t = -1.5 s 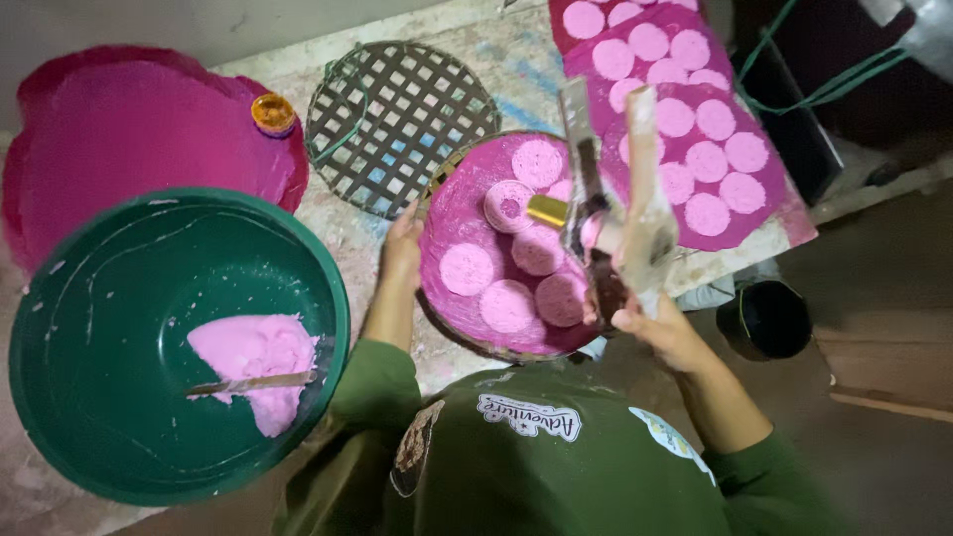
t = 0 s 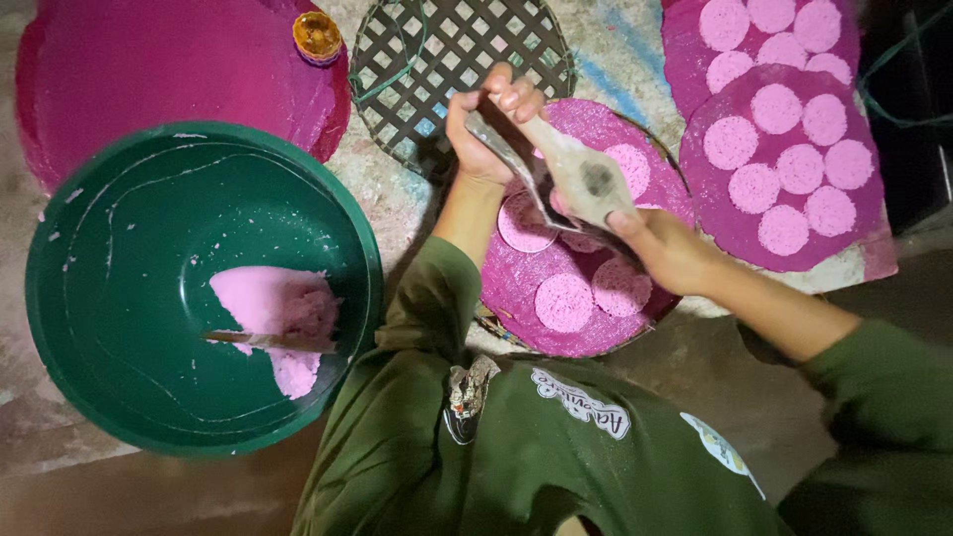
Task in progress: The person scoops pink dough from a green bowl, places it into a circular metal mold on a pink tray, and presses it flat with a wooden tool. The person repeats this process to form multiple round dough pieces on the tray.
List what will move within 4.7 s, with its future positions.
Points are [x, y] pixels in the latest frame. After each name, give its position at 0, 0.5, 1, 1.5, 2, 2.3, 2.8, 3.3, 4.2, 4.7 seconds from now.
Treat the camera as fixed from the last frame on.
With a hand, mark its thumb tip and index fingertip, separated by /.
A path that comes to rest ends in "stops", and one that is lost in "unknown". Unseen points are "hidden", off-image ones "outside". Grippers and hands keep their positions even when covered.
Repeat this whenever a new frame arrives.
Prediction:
wooden dough press with brass cylinder: [573, 179] [668, 244] [753, 282] [761, 289] [773, 286] [749, 278] [556, 294] [511, 268] [515, 260] [521, 240]
circular ring mold: [527, 222] [527, 222] [533, 219] [538, 215] [506, 279] stops
left hand: [476, 92]/[493, 92] [529, 224]/[498, 173] [547, 255]/[499, 191] [557, 246]/[531, 165] [524, 308]/[490, 230] [526, 305]/[488, 230] [387, 242]/[478, 184] [364, 222]/[389, 231] [392, 201]/[408, 211] [396, 187]/[412, 198]
right hand: [618, 219]/[613, 241] [739, 305]/[653, 279] [813, 376]/[694, 313] [814, 378]/[704, 302] [825, 378]/[715, 298] [798, 363]/[693, 299] [631, 298]/[593, 333] [559, 283]/[582, 303] [557, 270]/[586, 296] [555, 259]/[565, 254]

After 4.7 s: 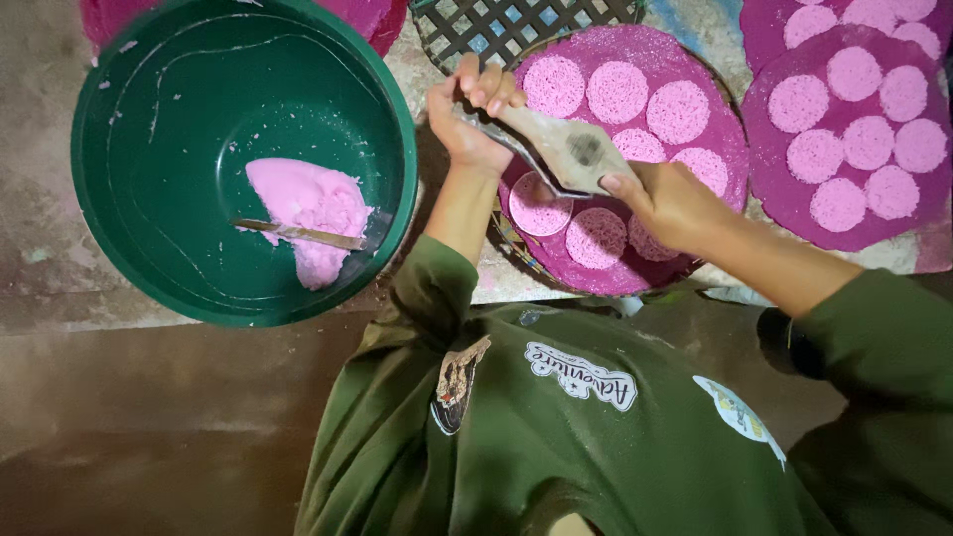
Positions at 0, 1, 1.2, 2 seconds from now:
wooden dough press with brass cylinder: [569, 153] [793, 118] [587, 8] outside
circular ring mold: [541, 204] [449, 243] [437, 253] hidden
round woven tray with pink liner: [614, 159] [614, 159] [614, 159] [605, 180]
left hand: [449, 74]/[464, 89] [477, 265]/[426, 209] [459, 273]/[408, 225] [492, 192]/[478, 178]
right hand: [602, 179]/[610, 184] [741, 182]/[722, 189] [587, 94]/[624, 56] [707, 93]/[729, 64]

